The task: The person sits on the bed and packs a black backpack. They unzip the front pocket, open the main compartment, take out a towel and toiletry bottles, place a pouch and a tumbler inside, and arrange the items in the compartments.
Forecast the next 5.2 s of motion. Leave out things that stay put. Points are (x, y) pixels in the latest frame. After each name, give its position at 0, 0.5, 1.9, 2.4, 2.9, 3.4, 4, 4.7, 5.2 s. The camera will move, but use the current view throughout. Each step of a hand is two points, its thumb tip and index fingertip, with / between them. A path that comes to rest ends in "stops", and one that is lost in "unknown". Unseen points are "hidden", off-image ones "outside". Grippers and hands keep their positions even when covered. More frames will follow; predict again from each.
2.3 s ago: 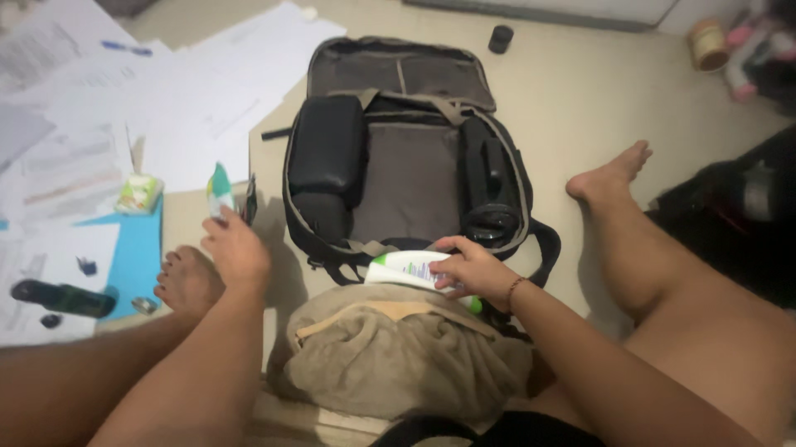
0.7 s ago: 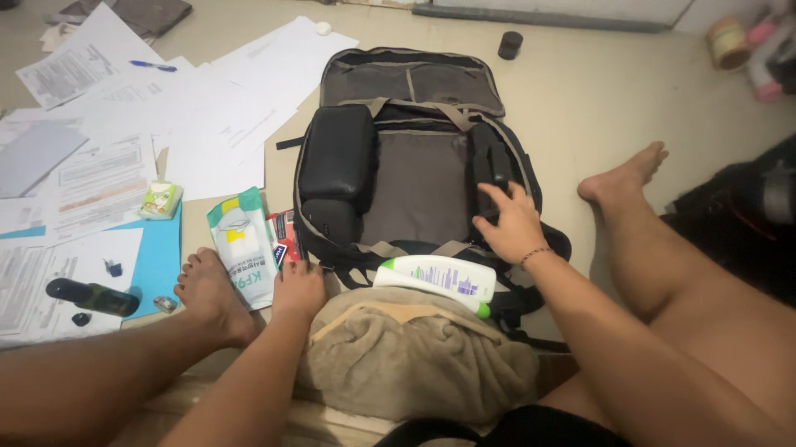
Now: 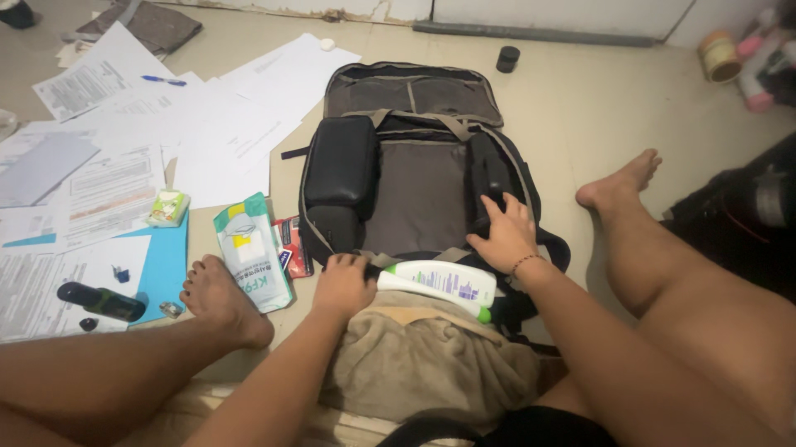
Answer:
large black tumbler: (494, 176) (493, 190) (608, 156) (606, 165) stops
small black battery charger: hidden hidden (484, 239) (484, 239) (484, 239) (473, 243) (554, 273) hidden hidden
left hand: (373, 279)/(367, 258) (370, 284)/(362, 264) (358, 282)/(351, 263) (359, 283)/(354, 267) (358, 283)/(352, 267) (358, 286)/(352, 268) (362, 283)/(355, 266) (363, 265)/(345, 249) (358, 247)/(302, 211)
right hand: (470, 240)/(484, 196) (511, 224)/(500, 181) (600, 174)/(611, 170) (592, 180)/(604, 184) (585, 163)/(638, 158) (468, 262)/(488, 212) (554, 267)/(566, 244) (527, 260)/(534, 252) (525, 269)/(530, 263)

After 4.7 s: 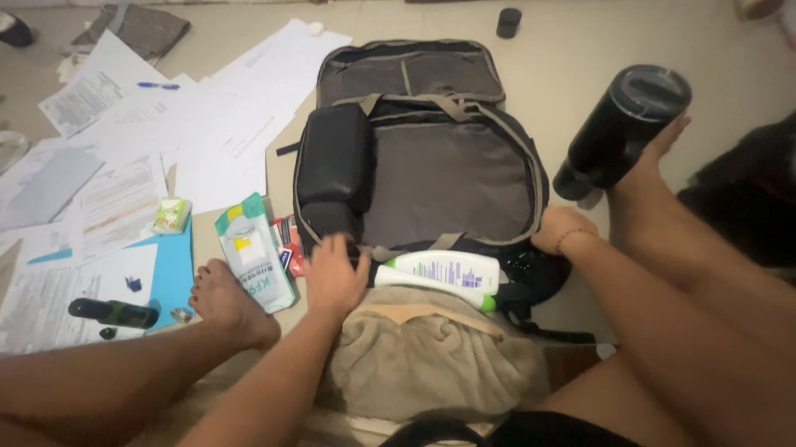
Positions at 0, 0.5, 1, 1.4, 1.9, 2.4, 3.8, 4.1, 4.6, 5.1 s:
small square black speaker: (327, 221) (337, 219) (259, 246) (283, 266) (275, 274) stops
black zippered toiletry pouch: (335, 155) (335, 155) (335, 155) (335, 155) (337, 158) (339, 159) (397, 223) (395, 225) (397, 225) (402, 226)
white lotion bottle with green cap: (446, 269) (446, 269) (446, 269) (446, 269) (446, 269) (430, 272) (448, 271) stops
left hand: (366, 256)/(347, 241) (361, 237)/(302, 205) (283, 233)/(226, 226) (309, 268)/(239, 256) (365, 195)/(318, 172) (369, 202)/(294, 184) (350, 225)/(347, 213) (359, 227)/(349, 212) (379, 238)/(342, 214) (382, 240)/(343, 215)
right hand: (540, 238)/(547, 228) (538, 248)/(543, 240) (536, 243)/(543, 236) (537, 254)/(547, 245) (520, 236)/(532, 173) (459, 286)/(455, 253) (442, 205)/(448, 174) (441, 202)/(450, 188) (433, 205)/(447, 209) (411, 216)/(427, 221)

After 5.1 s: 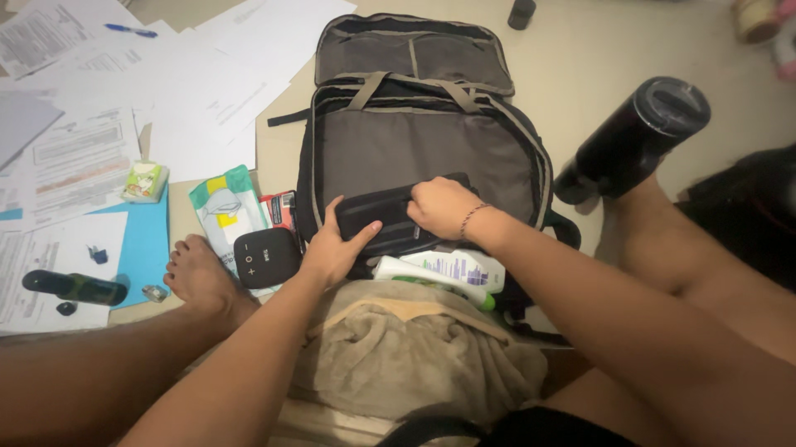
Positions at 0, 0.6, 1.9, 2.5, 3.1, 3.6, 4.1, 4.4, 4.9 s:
black zippered toiletry pouch: (400, 215) (402, 212) (422, 212) (409, 212) (416, 206) (413, 207) (404, 213) (409, 222) (414, 216)
left hand: (378, 227)/(336, 196) (380, 214)/(343, 208) (387, 224)/(345, 199) (390, 224)/(353, 184) (419, 200)/(402, 196) (407, 200)/(396, 206) (332, 216)/(321, 233) (335, 226)/(328, 225) (357, 197)/(348, 204)
right hand: (410, 204)/(425, 211) (423, 198)/(436, 206) (493, 204)/(490, 193) (449, 217)/(456, 200) (428, 248)/(434, 191) (422, 247)/(429, 191) (424, 250)/(430, 202) (426, 259)/(437, 218) (463, 198)/(486, 187)

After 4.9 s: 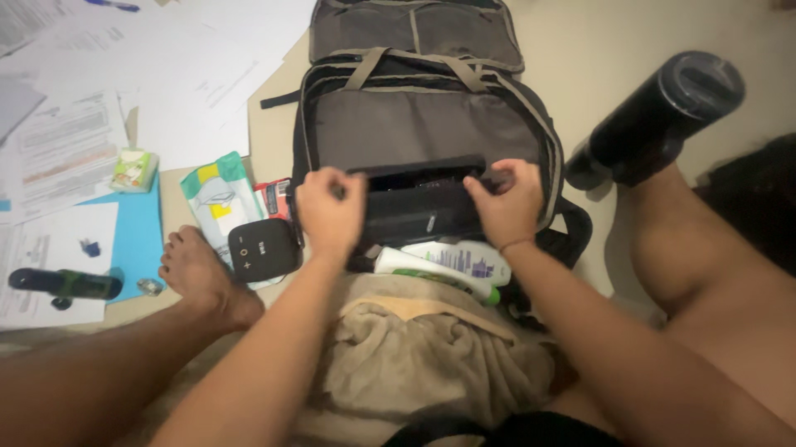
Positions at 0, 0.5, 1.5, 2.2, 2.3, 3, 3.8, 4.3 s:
left hand: (356, 183)/(347, 189) (384, 222)/(346, 181) (383, 205)/(348, 179) (393, 204)/(355, 190) (393, 204)/(356, 189) (394, 206)/(360, 189) (380, 202)/(347, 193) (387, 220)/(349, 201)
right hand: (468, 182)/(493, 171) (462, 195)/(457, 194) (465, 177)/(471, 181) (434, 227)/(458, 224) (430, 226)/(450, 228) (432, 216)/(444, 223) (498, 196)/(502, 202) (487, 203)/(487, 201)

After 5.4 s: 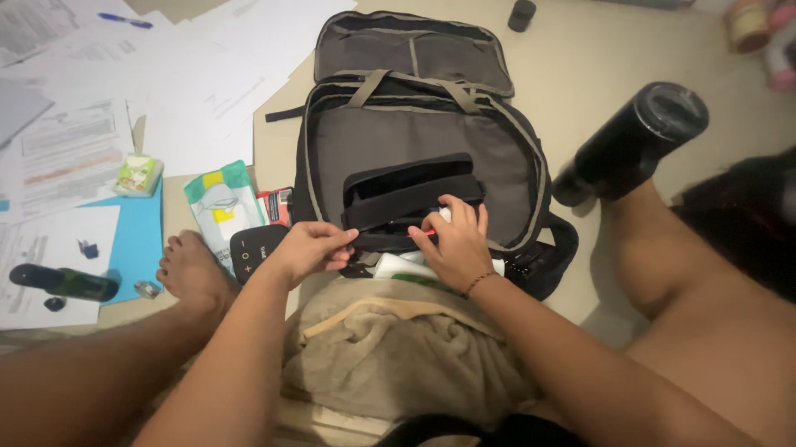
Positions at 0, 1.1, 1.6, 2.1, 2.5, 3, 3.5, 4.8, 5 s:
left hand: (352, 234)/(348, 245) (344, 234)/(332, 237) (367, 234)/(351, 217) (362, 237)/(345, 212) (362, 229)/(354, 206) (376, 240)/(357, 180) (374, 242)/(359, 188) stops
right hand: (413, 234)/(427, 232) (485, 206)/(478, 209) (470, 203)/(461, 208) (462, 212)/(457, 220) (463, 215)/(468, 206) (445, 242)/(453, 192) (445, 234)/(441, 201) (433, 210)/(433, 199) (439, 210)/(440, 199)

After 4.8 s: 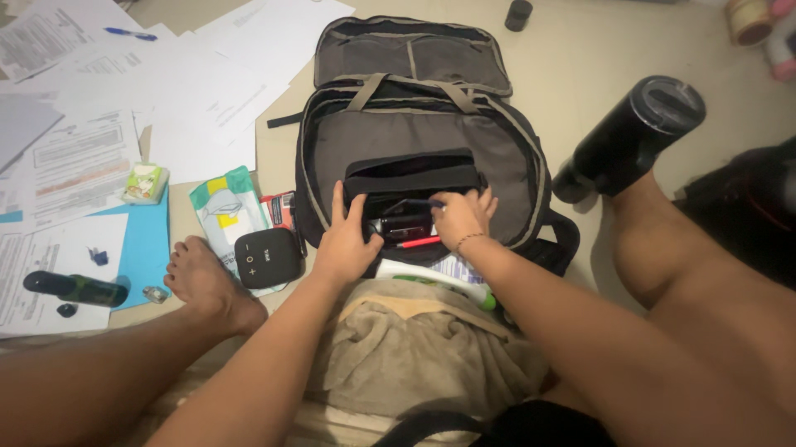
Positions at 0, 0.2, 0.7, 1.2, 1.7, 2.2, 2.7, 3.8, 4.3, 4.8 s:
flat dark blue toiletry tube: (413, 205) (415, 206) (410, 214) (265, 233) (318, 260) (316, 267) hidden hidden hidden hidden
red stick-shaped toiletry item: (419, 242) (419, 242) (419, 242) (419, 242) (419, 242) (419, 242) (418, 237) (399, 216) (328, 247) (355, 256)
small white-capped toiletry item: (450, 218) (450, 218) (450, 218) (450, 218) (444, 215) (443, 221) (442, 227) (412, 245) (325, 280) hidden
left hand: (376, 238)/(361, 192) (378, 238)/(362, 193) (415, 222)/(405, 183) (267, 215)/(267, 213) (314, 248)/(311, 236) (312, 264)/(303, 249) (346, 234)/(327, 193) (412, 221)/(400, 224) (334, 267)/(312, 266) (348, 270)/(334, 263)
right hand: (434, 211)/(434, 199) (440, 210)/(441, 200) (435, 204)/(431, 194) (439, 222)/(443, 213) (440, 231)/(443, 211) (446, 233)/(438, 219) (436, 241)/(434, 223) (415, 214)/(405, 207) (422, 225)/(424, 215) (432, 228)/(434, 206)

